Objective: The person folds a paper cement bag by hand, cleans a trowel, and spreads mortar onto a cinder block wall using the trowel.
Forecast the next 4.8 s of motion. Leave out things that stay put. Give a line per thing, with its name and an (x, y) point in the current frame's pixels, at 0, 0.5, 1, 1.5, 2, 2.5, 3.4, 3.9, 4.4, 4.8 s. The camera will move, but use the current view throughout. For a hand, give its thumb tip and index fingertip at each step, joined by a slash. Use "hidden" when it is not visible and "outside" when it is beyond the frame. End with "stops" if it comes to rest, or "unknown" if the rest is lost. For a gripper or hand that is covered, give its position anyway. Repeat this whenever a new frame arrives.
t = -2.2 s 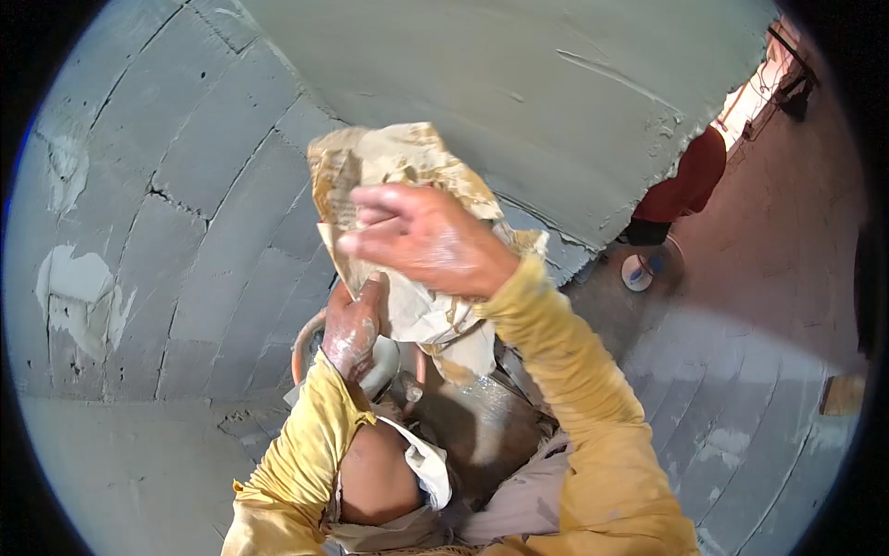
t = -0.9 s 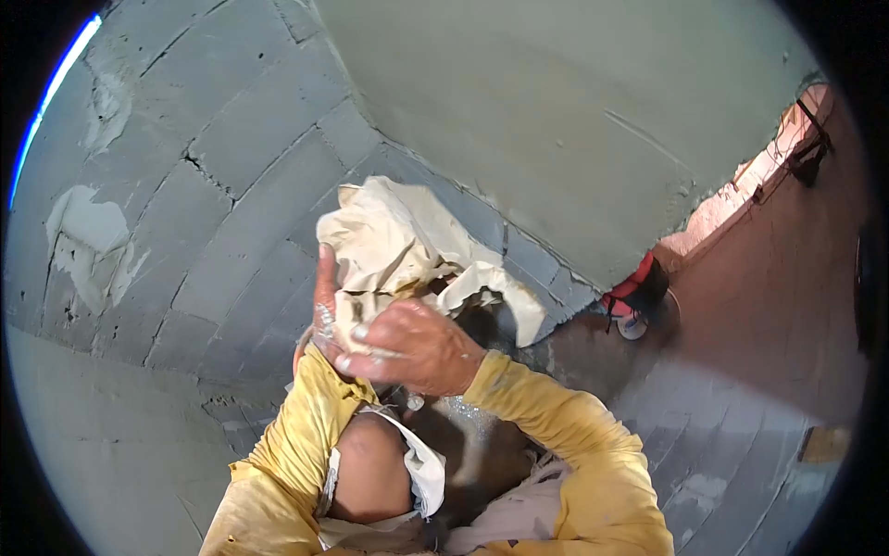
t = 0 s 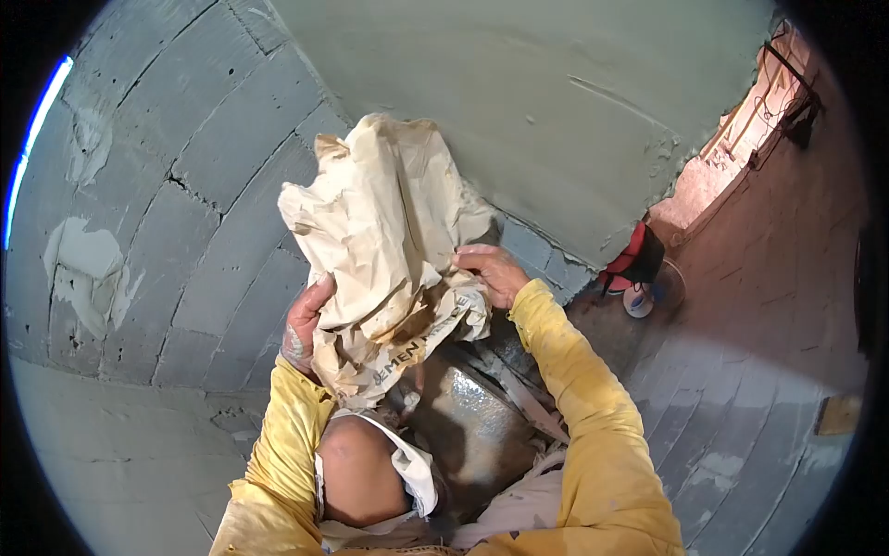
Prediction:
brown paper cement bag: (382, 250) (383, 260) (409, 274) (438, 280) (506, 310) (569, 346) (549, 328) (560, 353) (523, 373) (558, 356)
left hand: (326, 278)/(355, 260) (327, 269)/(320, 268) (381, 311)/(393, 284) (400, 348)/(403, 335) (505, 382)/(512, 367) (508, 328)/(488, 343) (481, 274)/(483, 288) (514, 385)/(530, 309) (499, 382)/(498, 389) (491, 379)/(504, 360)
right hand: (457, 252)/(453, 253) (501, 195)/(507, 192) (469, 121)/(482, 120) (466, 218)/(479, 222) (575, 366)/(566, 358) (585, 391)/(593, 383) (578, 390)/(586, 380) (576, 372)/(581, 356) (565, 385)/(567, 315) (605, 380)/(608, 354)

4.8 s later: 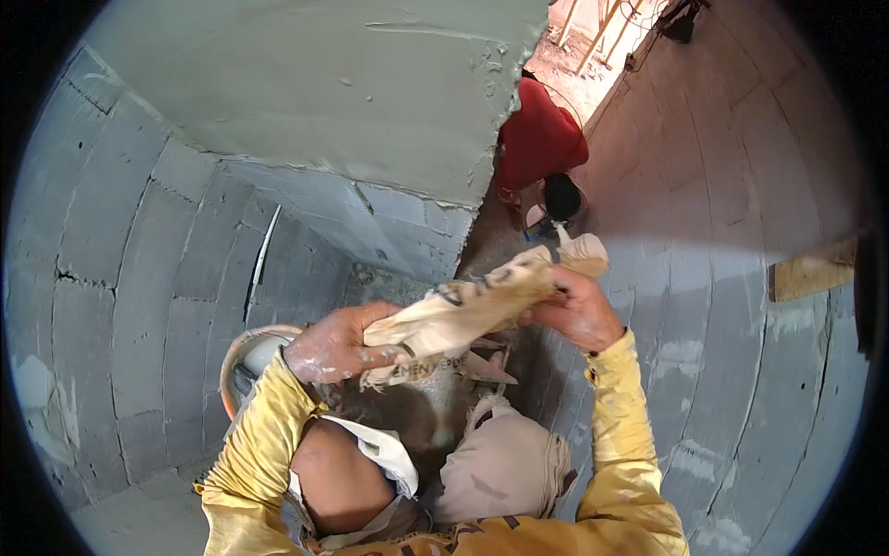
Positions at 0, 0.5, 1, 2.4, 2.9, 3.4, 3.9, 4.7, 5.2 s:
brown paper cement bag: (465, 309) (509, 298) (499, 261) (557, 240) (636, 290) (604, 275) (585, 277) (561, 348) (574, 370)
left hand: (406, 356)/(413, 332) (394, 328)/(401, 266) (375, 293)/(399, 279) (423, 324)/(411, 345) (589, 300)/(577, 314) (571, 268)/(586, 261) (568, 295)/(572, 251) (532, 383)/(551, 365) (539, 398)/(535, 395)
right hand: (524, 316)/(517, 290) (582, 324)/(589, 285) (606, 275)/(610, 240) (608, 310)/(629, 264) (699, 367)/(679, 321) (630, 349)/(601, 321) (628, 355)/(654, 346) (595, 294)/(613, 266) (560, 306)/(569, 298)

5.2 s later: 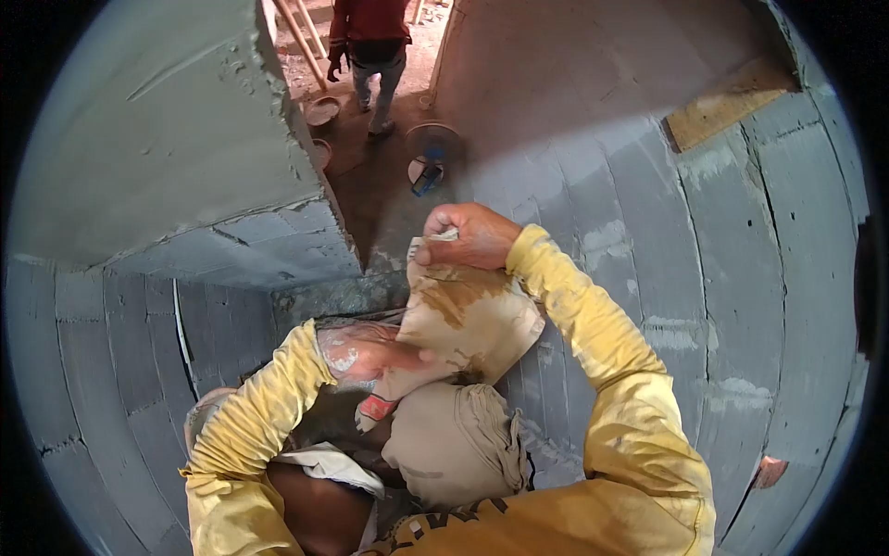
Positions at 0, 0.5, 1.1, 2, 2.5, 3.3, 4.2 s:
brown paper cement bag: (465, 313) (445, 298) (406, 262) (421, 239) (422, 258) (440, 250) (460, 241)
left hand: (434, 359)/(440, 354) (386, 320)/(419, 326) (312, 259)/(358, 247) (319, 248)/(352, 236) (342, 286)/(352, 255) (357, 290)/(374, 252) (358, 230)/(384, 222)
right hand: (420, 254)/(433, 241) (535, 275)/(516, 249) (518, 260)/(486, 245) (531, 265)/(511, 255) (516, 306)/(511, 274) (547, 264)/(530, 252) (555, 242)/(609, 212)

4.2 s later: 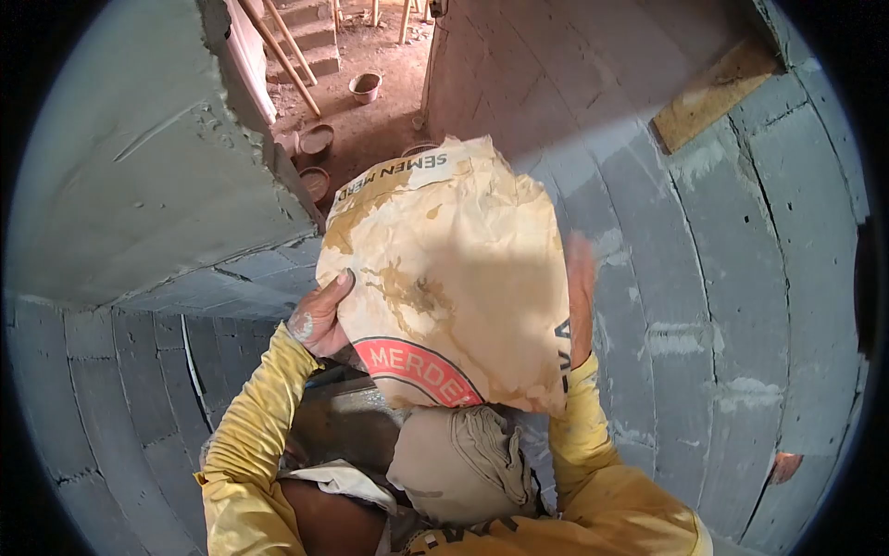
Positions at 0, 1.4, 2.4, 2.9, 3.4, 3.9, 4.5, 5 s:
brown paper cement bag: (447, 275) (414, 266) (393, 289) (394, 301) (388, 307) (383, 303) (386, 297) (406, 284)
left hand: (348, 270)/(375, 259) (382, 257)/(363, 247) (384, 281)/(383, 260) (373, 282)/(398, 282) (346, 263)/(383, 262) (349, 275)/(371, 273) (317, 254)/(374, 256) (372, 264)/(346, 245)
right hand: (542, 269)/(595, 232) (428, 274)/(398, 260) (424, 305)/(406, 287) (429, 302)/(390, 294) (419, 289)/(379, 288) (417, 289)/(396, 287) unknown

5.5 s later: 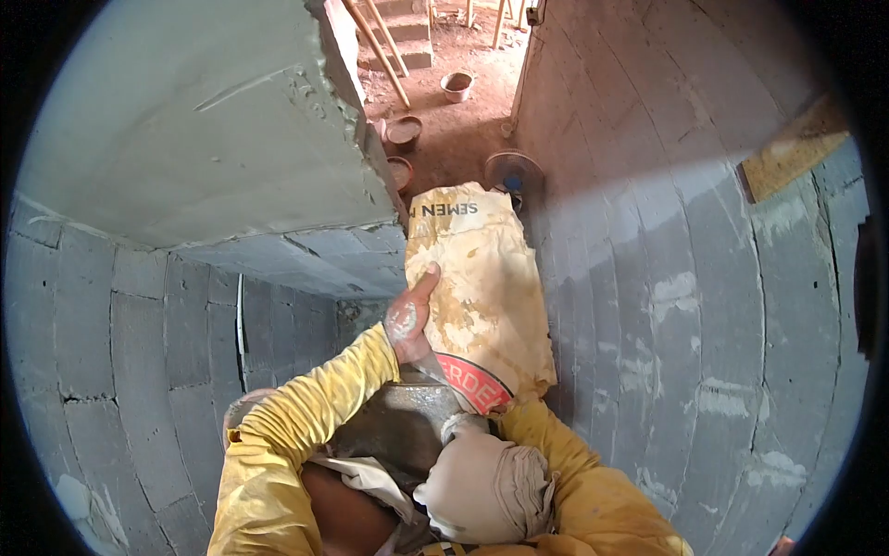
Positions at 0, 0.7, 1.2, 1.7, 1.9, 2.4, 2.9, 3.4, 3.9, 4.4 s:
brown paper cement bag: (479, 295) (492, 290) (476, 279) (443, 253) (434, 273) (477, 239) (510, 270) (495, 276) (468, 273) (469, 280)
left hand: (432, 260)/(463, 266) (459, 283)/(478, 276) (446, 261)/(475, 267) (410, 261)/(439, 241) (400, 257)/(441, 247) (487, 344)/(493, 269) (490, 304)/(453, 235) (458, 269)/(444, 244) (421, 247)/(436, 248) (419, 242)/(430, 235)

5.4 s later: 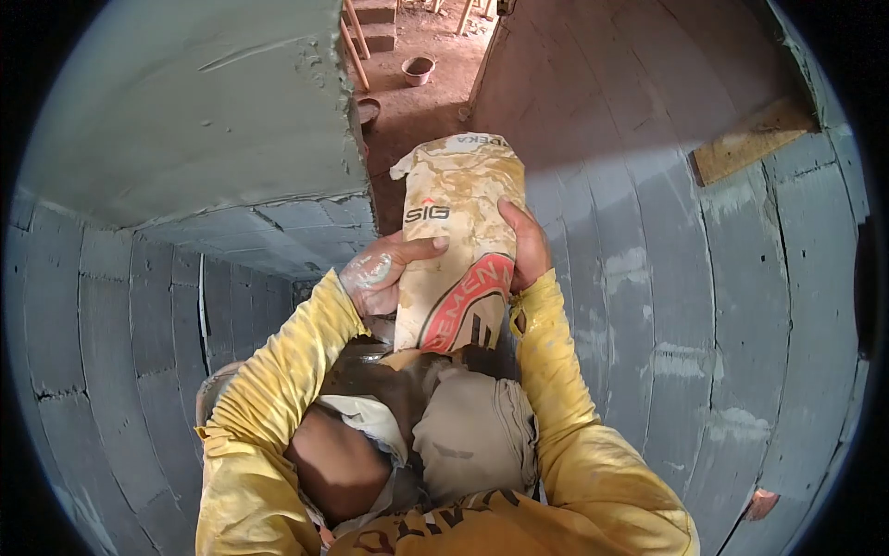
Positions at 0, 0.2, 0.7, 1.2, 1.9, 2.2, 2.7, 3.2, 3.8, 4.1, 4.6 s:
brown paper cement bag: (458, 243) (453, 236) (445, 216) (463, 192) (482, 196) (495, 179) (465, 165) (470, 176) (461, 187) (485, 222) (529, 211)
left hand: (444, 241)/(462, 230) (429, 221)/(449, 218) (426, 214)/(416, 204) (447, 211)/(440, 185) (443, 275)/(460, 243) (440, 267)/(449, 242) (427, 193)/(435, 205) (397, 180)/(406, 181) (406, 195)/(374, 184) (430, 264)/(409, 221) (463, 298)/(429, 173)
right hand: (507, 200)/(486, 189) (514, 215)/(482, 205) (486, 307)/(486, 297) (550, 346)/(558, 337) (504, 250)/(501, 217) (503, 252)/(500, 232) (528, 215)/(505, 217) (499, 233)/(500, 218) (519, 230)/(555, 202) (528, 242)/(540, 164) (589, 252)/(626, 231)

